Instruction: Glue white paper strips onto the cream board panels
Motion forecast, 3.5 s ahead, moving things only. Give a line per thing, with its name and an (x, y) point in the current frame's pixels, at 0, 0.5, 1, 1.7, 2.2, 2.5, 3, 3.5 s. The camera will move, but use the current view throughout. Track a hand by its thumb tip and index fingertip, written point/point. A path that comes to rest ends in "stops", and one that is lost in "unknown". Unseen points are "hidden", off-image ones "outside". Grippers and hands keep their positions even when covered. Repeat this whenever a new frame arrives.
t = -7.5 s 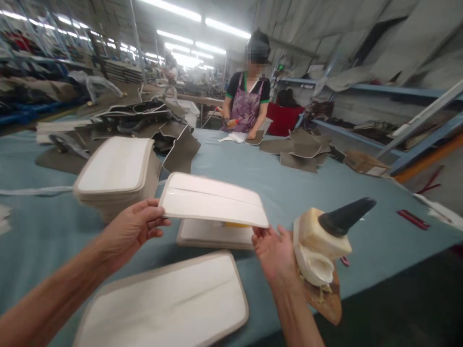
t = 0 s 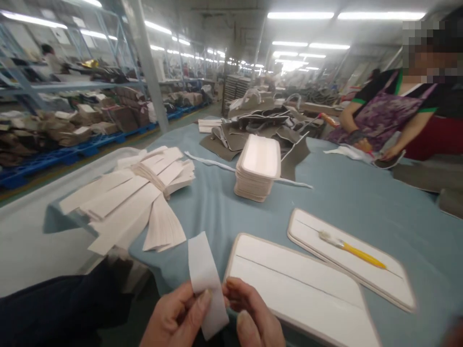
white paper strip: (207, 284) (293, 307) (266, 275) (265, 269) (268, 267) (268, 268) (274, 271) (280, 274)

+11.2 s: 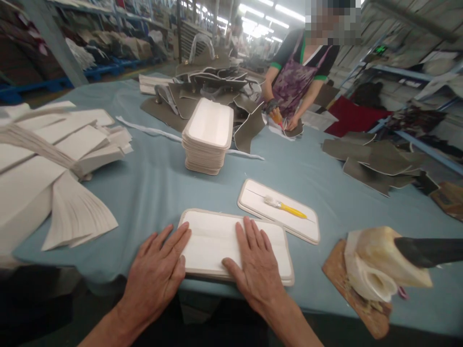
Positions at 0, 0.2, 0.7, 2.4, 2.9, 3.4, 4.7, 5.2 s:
left hand: (179, 258)/(190, 232) (179, 258)/(190, 232) (210, 238)/(199, 213) unknown
right hand: (223, 256)/(236, 225) (251, 248)/(257, 227) (242, 230)/(249, 238) (320, 235)/(307, 242) (299, 263)/(292, 271) (283, 295)/(298, 270) unknown

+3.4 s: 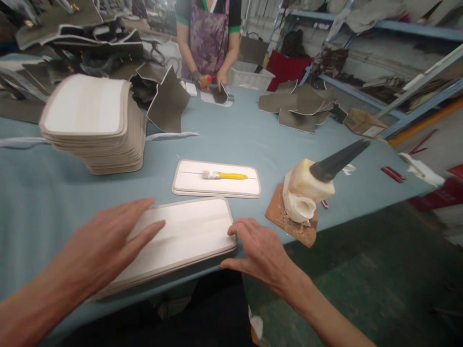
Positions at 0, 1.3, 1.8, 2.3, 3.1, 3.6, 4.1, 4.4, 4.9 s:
yellow-handled glue brush: (224, 175) (224, 175) (224, 175) (224, 175) (220, 178) (209, 160) (196, 164) (220, 164) (263, 167)
left hand: (168, 223)/(164, 204) (199, 210)/(188, 211) unknown

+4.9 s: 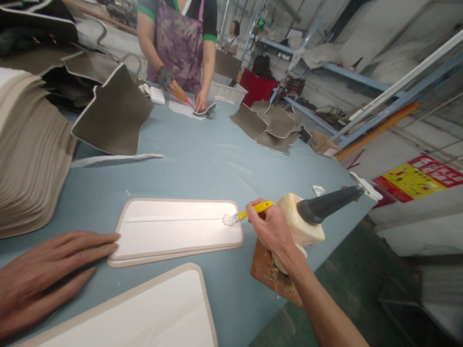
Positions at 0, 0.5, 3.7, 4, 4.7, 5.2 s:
yellow-handled glue brush: (248, 212) (237, 215) (208, 260) stops
cream board panel with slit: (179, 228) (179, 228) outside outside outside outside
right hand: (250, 207)/(249, 217) (240, 211)/(239, 217) outside outside/(210, 335) outside/(222, 315) outside/(201, 305)

